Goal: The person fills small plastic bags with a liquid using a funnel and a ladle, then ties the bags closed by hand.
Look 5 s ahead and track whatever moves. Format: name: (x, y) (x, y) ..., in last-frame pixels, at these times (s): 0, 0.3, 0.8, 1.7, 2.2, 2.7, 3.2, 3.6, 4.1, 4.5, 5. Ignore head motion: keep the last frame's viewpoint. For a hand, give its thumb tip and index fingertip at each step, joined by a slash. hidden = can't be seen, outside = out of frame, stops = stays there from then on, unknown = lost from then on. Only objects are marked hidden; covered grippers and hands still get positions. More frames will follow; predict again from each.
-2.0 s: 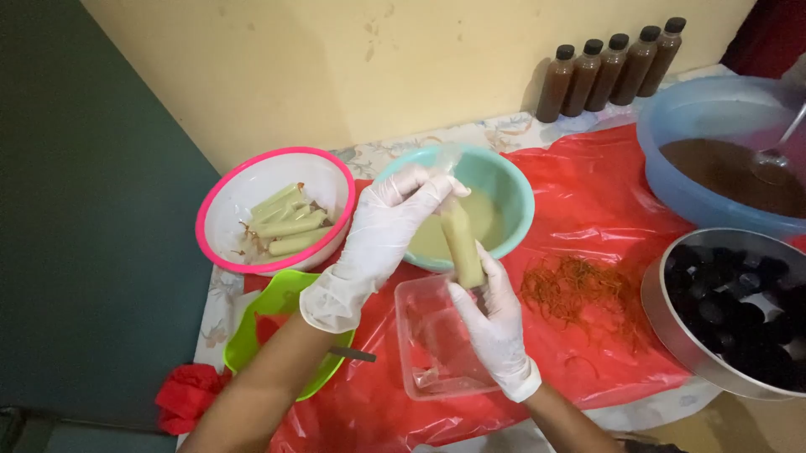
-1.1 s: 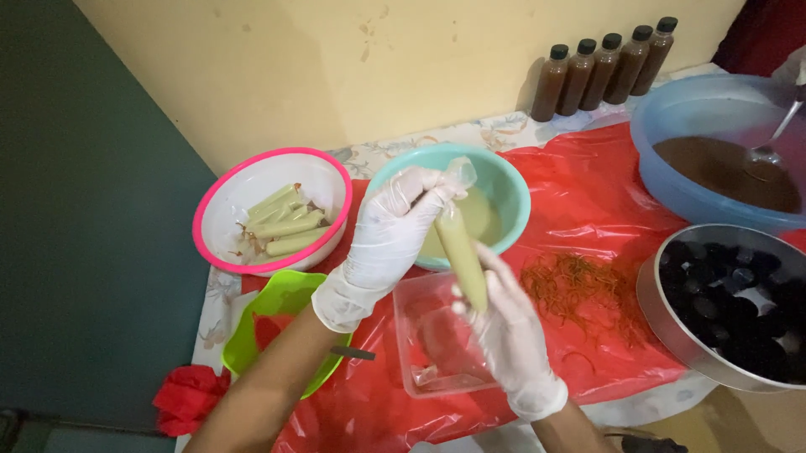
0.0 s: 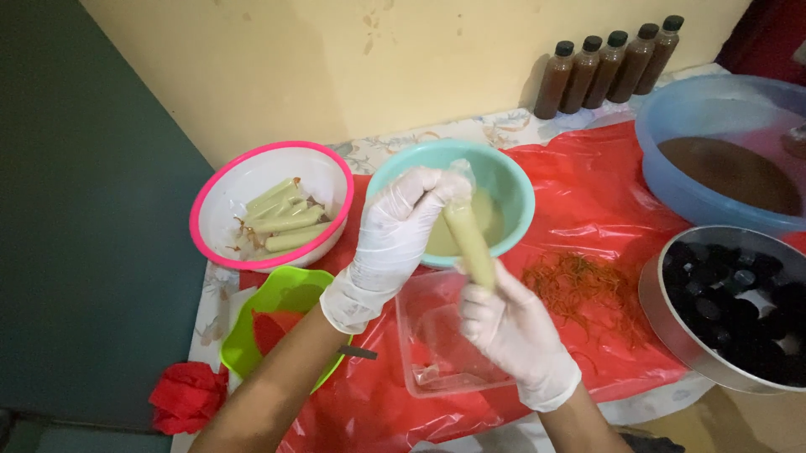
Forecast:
small plastic bag filled with pale green liquid: (469, 243) (472, 239) (471, 240) (440, 279) (460, 301) (444, 296) (447, 294) (452, 295) (453, 297) (456, 298) (466, 301)
orange rubber band: hidden hidden hidden hidden hidden hidden (575, 263) (598, 248) (583, 250) (599, 255) (558, 259)
left hand: (449, 187)/(461, 195) (449, 184)/(455, 186) (447, 186)/(456, 187) (461, 226)/(468, 238) (473, 272)/(473, 272) (453, 267)/(456, 271) (447, 270)/(459, 278) (454, 272)/(466, 282) (454, 275)/(465, 283) (459, 274)/(473, 284) (472, 283)/(483, 288)
right hand: (496, 264)/(458, 263) (492, 280)/(495, 248) (490, 278)/(485, 251) (497, 266)/(492, 227) (470, 245)/(469, 250) (581, 279)/(578, 271) (580, 260)/(578, 264) (588, 250)/(581, 235) (585, 253)/(579, 235) (590, 249)/(583, 232) (552, 256)/(540, 248)

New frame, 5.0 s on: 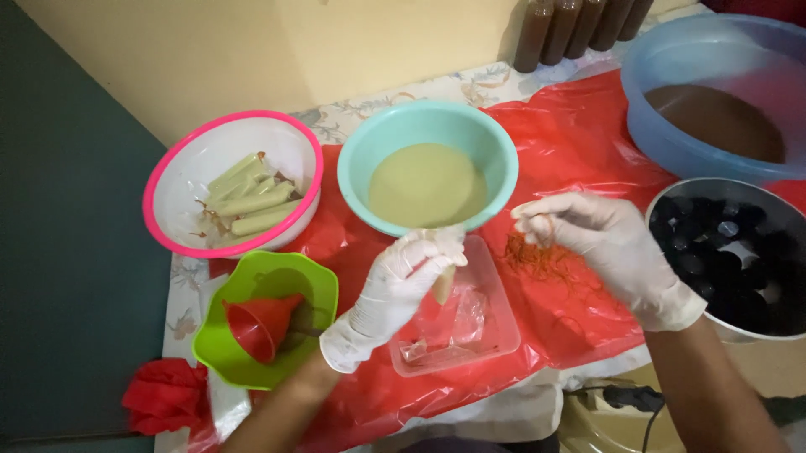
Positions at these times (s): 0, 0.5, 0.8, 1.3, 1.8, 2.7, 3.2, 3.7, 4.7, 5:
small plastic bag filled with pale green liquid: (445, 279) (444, 303) (446, 304) (432, 297) (431, 289) (428, 274) (469, 196) (437, 273) (450, 294) (458, 295)
orange rubber band: (540, 228) (459, 257) (456, 251) (430, 247) hidden hidden hidden (454, 272) (453, 273) (464, 269)
left hand: (451, 259)/(462, 264) (450, 279)/(444, 259) (456, 281)/(458, 276) (442, 270)/(445, 272) (457, 222)/(466, 219) (436, 216)/(445, 216) (448, 225)/(462, 222) (444, 256)/(444, 257) (439, 270)/(432, 277) (435, 290)/(429, 288)
right hand: (534, 224)/(522, 216) (453, 253)/(444, 247) (451, 242)/(443, 241) (443, 269)/(446, 262) (441, 312)/(433, 318) (494, 263)/(487, 272) (455, 289)/(451, 296) (469, 275)/(464, 272) (471, 272)/(467, 272) (478, 261)/(474, 262)

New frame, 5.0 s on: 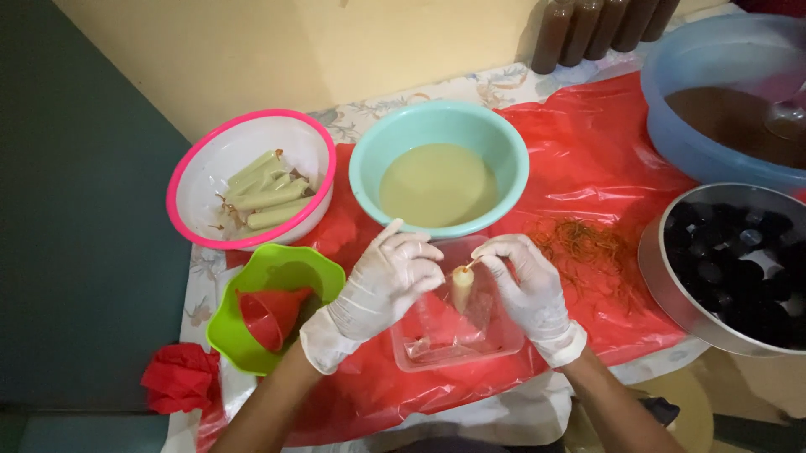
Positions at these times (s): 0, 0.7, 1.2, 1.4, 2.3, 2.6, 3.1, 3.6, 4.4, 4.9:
small plastic bag filled with pale green liquid: (461, 289) (473, 304) (476, 309) (477, 310) (473, 303) (465, 303) (460, 312) (468, 336) (463, 355) (463, 349)
orange rubber band: (469, 264) (465, 272) (466, 273) (468, 274) (448, 267) (463, 279) (463, 293) (456, 324) (454, 309) (455, 312)
left hand: (440, 284)/(434, 282) (467, 280)/(467, 275) (466, 283)/(465, 273) (468, 285)/(468, 272) (462, 277)/(465, 272) (464, 294)/(472, 290) (454, 296)/(463, 295) (471, 315)/(484, 320) (462, 327)/(479, 320) (469, 320)/(483, 319)
right hand: (482, 256)/(479, 258) (478, 268)/(479, 267) (481, 276)/(474, 269) (478, 282)/(476, 266) (496, 245)/(475, 235) (479, 282)/(456, 265) (483, 292)/(478, 289) (505, 304)/(479, 276) (485, 310)/(456, 309) (475, 312)/(479, 321)

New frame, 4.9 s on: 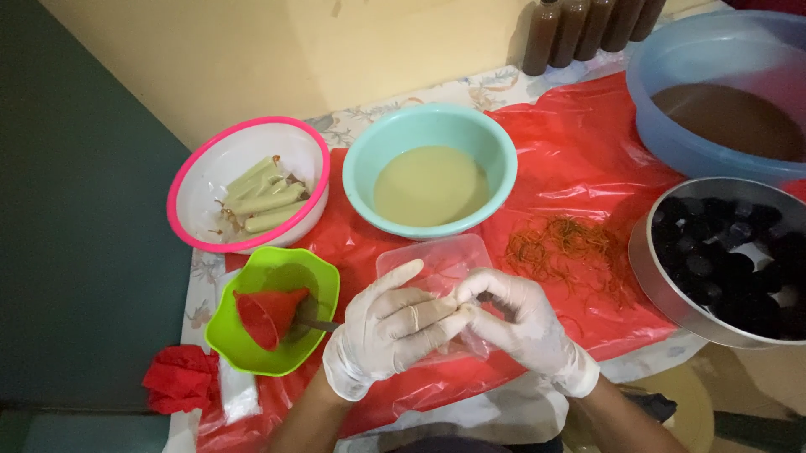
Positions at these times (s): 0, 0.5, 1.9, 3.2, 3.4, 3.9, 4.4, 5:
small plastic bag filled with pale green liquid: (446, 342) (440, 341) (455, 313) (451, 304) (457, 307) (448, 320) (453, 344) (455, 354)
orange rubber band: (438, 307) (435, 304) (448, 279) (433, 275) (432, 276) (446, 298) (442, 292) (446, 301)
left hand: (452, 314)/(464, 312) (449, 315)/(454, 313) (458, 289)/(442, 265) (449, 277)/(448, 273) (448, 280)/(447, 274) (445, 296)/(448, 292) (441, 297)/(451, 300) (434, 304)/(457, 306)
right hand: (458, 307)/(462, 315) (459, 301)/(441, 293) (467, 275)/(458, 274) (443, 292)/(443, 273) (452, 281)/(447, 277) (460, 324)/(449, 314) (453, 311)/(444, 289) (453, 313)/(454, 320)

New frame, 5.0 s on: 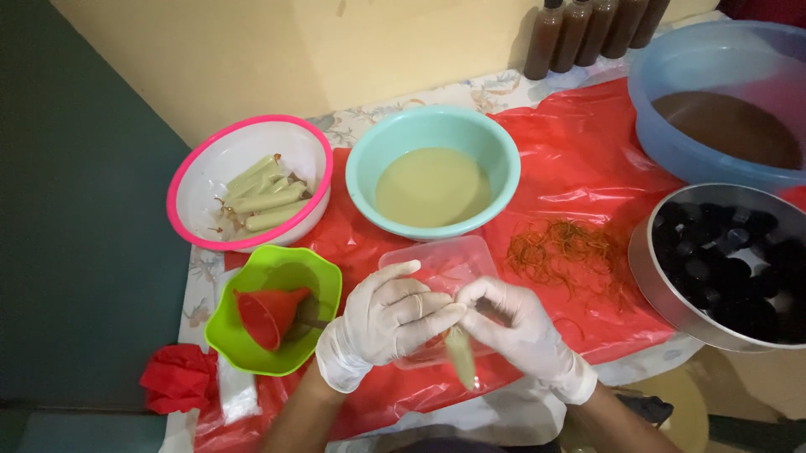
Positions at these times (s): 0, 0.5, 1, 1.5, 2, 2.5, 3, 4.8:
small plastic bag filled with pale green liquid: (461, 354) (455, 350) (451, 349) (456, 334) (428, 319) (442, 277) (266, 204) (262, 215)
orange rubber band: (452, 301) (453, 303) (446, 298) (454, 292) (427, 287) (408, 223) hidden hidden
left hand: (440, 304)/(464, 305) (439, 312)/(457, 313) (440, 308)/(455, 309) (419, 310)/(443, 323) (422, 279)/(418, 276) (416, 405)/(427, 404) (392, 385)/(401, 382) (414, 378)/(417, 368)
right hand: (459, 312)/(460, 319) (469, 285)/(468, 297) (456, 308)/(445, 308) (482, 257)/(479, 265) (429, 342)/(438, 342) (451, 280)/(435, 310) (273, 212)/(270, 193) (257, 152)/(212, 129)

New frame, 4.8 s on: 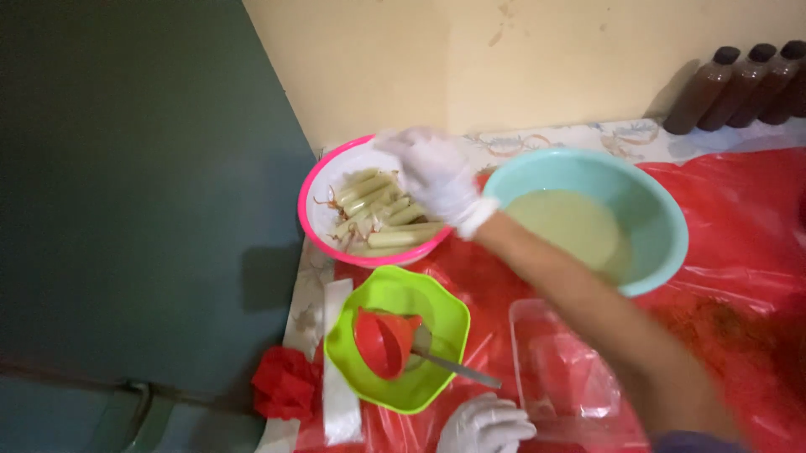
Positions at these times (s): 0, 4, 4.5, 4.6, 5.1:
right hand: (409, 173)/(375, 144) (680, 249)/(688, 220) (677, 247)/(687, 222) stops

